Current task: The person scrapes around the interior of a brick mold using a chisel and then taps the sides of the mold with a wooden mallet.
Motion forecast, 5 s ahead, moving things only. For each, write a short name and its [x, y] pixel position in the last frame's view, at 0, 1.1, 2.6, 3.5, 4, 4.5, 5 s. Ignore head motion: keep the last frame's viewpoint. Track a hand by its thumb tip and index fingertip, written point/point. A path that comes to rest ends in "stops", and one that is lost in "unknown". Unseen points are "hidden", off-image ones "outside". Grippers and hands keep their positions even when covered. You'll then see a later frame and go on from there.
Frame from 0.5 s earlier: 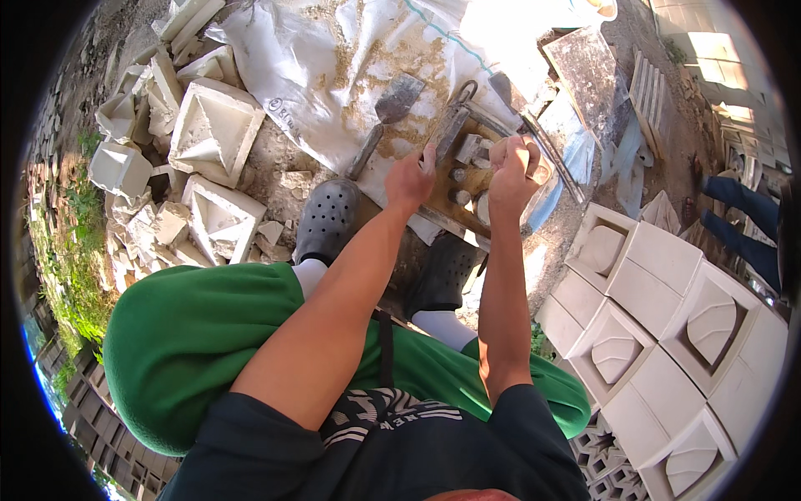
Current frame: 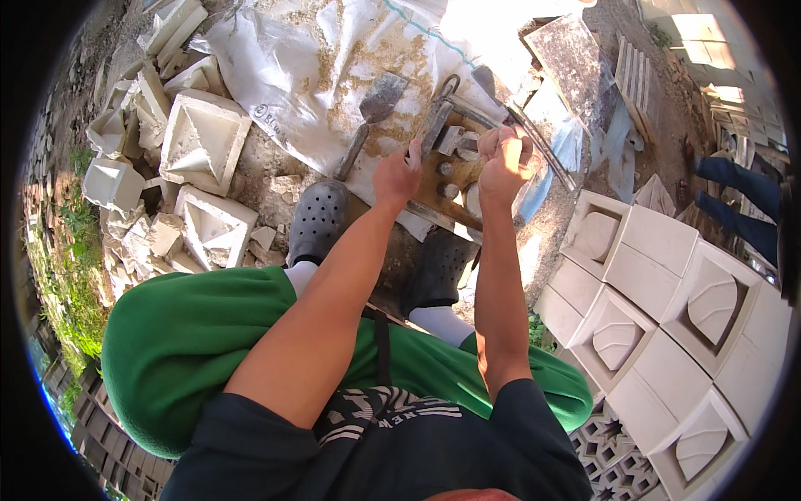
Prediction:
chisel: [508, 135] [519, 140] [516, 147] [506, 123] [512, 137] [524, 154] [511, 145]
right hand: [508, 130]/[505, 157] [515, 134]/[505, 154] [509, 143]/[508, 170] [502, 122]/[493, 141] [504, 136]/[497, 158] [518, 148]/[515, 172] [507, 129]/[495, 144]

